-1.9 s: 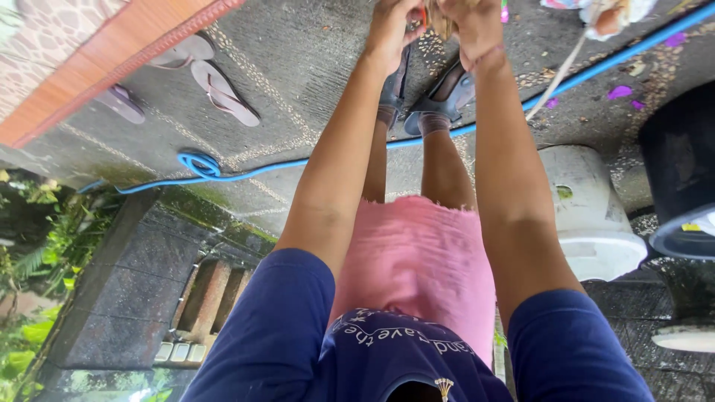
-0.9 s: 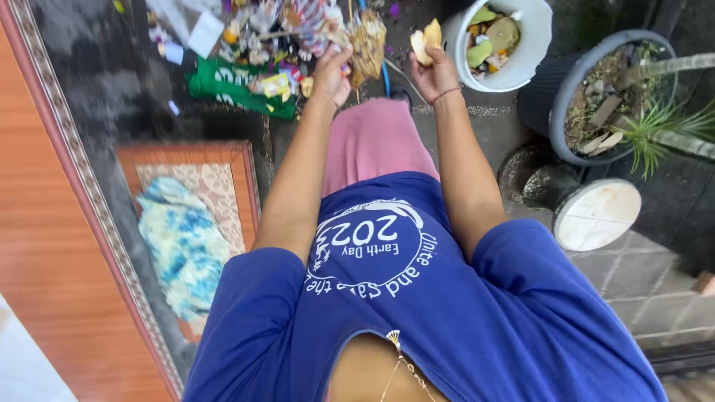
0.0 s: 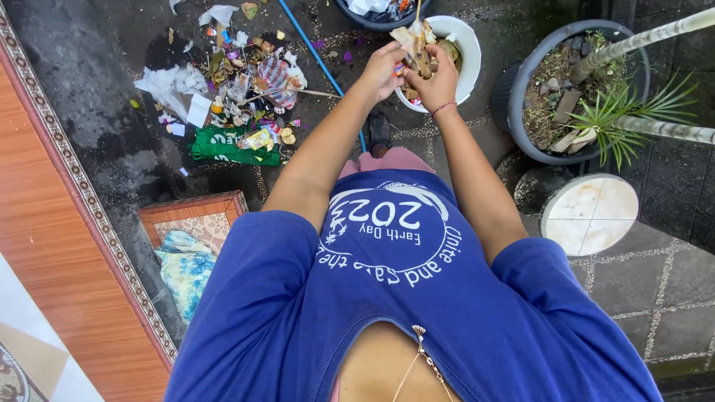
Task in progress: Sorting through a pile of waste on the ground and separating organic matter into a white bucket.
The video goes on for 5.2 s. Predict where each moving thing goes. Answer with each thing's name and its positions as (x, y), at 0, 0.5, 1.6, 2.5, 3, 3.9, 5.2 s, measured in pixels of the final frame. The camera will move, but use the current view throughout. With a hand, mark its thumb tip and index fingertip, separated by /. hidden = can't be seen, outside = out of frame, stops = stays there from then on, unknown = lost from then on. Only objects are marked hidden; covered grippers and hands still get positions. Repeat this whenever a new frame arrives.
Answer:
clear plastic wrapper with orange label: (400, 67) (432, 52) (411, 19) (362, 26) (377, 11) hidden hidden
brown leaf food wrapping: (420, 49) (450, 37) hidden hidden hidden hidden hidden
left hand: (406, 47)/(413, 41) (428, 37)/(434, 34) (399, 22)/(407, 17) (354, 38)/(360, 32) (366, 24)/(362, 22) (290, 91)/(291, 87) (278, 174)/(280, 169)
right hand: (404, 69)/(426, 46) (456, 51)/(451, 43) (410, 34)/(420, 31) (419, 1)/outside (387, 20)/(388, 13) (365, 41)/(363, 40) (294, 137)/(292, 137)

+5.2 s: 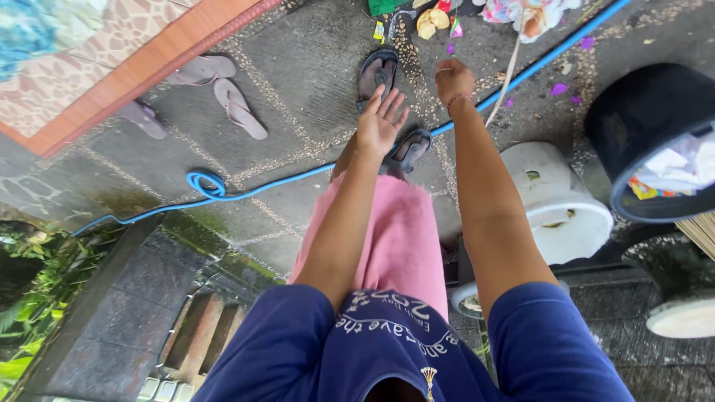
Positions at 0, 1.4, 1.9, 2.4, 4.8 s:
right hand: (440, 73)/(439, 66) (402, 3)/(403, 4) outside outside unknown

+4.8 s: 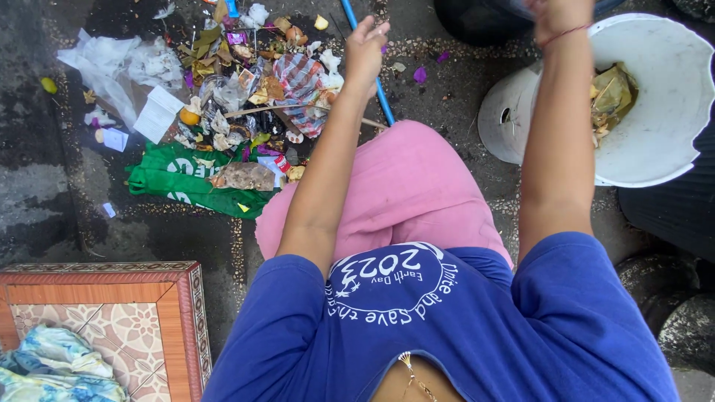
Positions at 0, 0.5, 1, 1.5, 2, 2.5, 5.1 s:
curled pale yellow peel: (295, 173) (295, 173) (295, 173) (295, 173) (301, 203) (310, 210) hidden
long dried palm leaf strip: (279, 108) (279, 108) (279, 108) (279, 108) (279, 108) (279, 108) (383, 136)
left hand: (383, 33)/(370, 12) (334, 58)/(330, 53) (271, 143)/(269, 144) (271, 217)/(266, 216) (299, 213)/(290, 208) (306, 209)/(309, 206) (306, 115)/(308, 113)

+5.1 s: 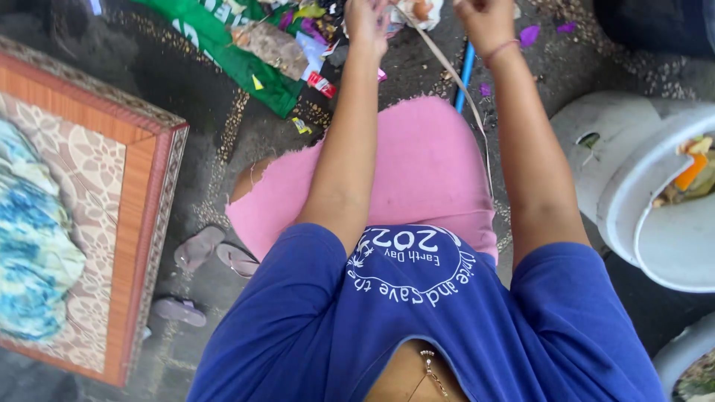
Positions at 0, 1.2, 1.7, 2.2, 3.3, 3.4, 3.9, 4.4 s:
long dried palm leaf strip: (445, 61) hidden outside outside outside outside (711, 100) hidden

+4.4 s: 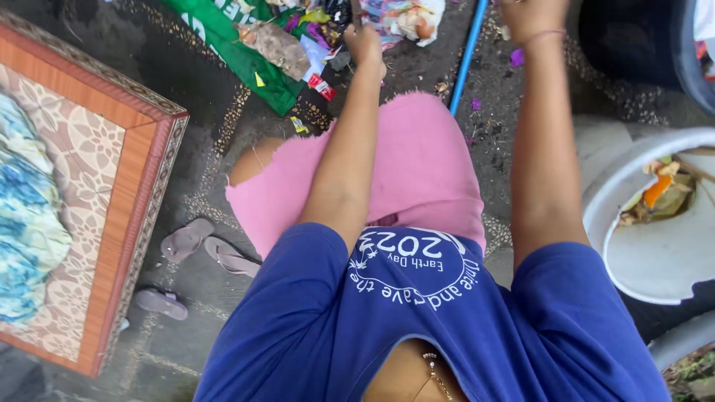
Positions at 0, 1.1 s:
brown eggshell: (422, 28) (460, 41)
red and blue striped plastic bag: (385, 16) (393, 38)
left hand: (371, 23)/(353, 21) (383, 41)/(376, 38)
right hand: outside/(511, 4) (445, 51)/(455, 33)

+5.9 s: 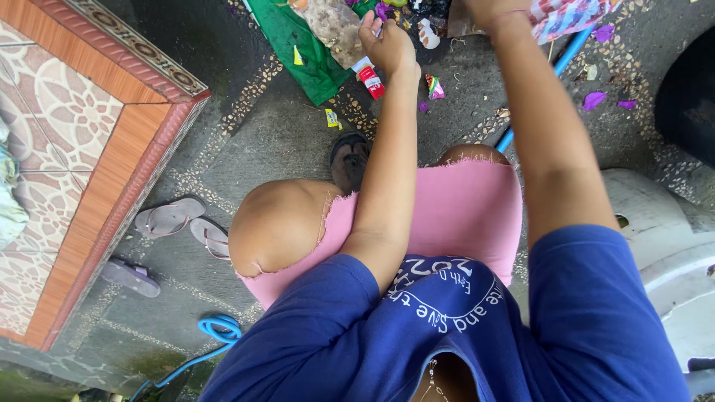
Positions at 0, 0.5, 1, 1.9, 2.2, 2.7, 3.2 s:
crumpled brown paper: hidden hidden (541, 40) (586, 55) (584, 63) (579, 72) (625, 121)
left hand: (389, 21)/(370, 11) (391, 18)/(375, 8) (443, 10)/outside (569, 79)/(578, 68) (562, 99)/(581, 84) (561, 54)/(549, 42) (615, 61)/(614, 44)

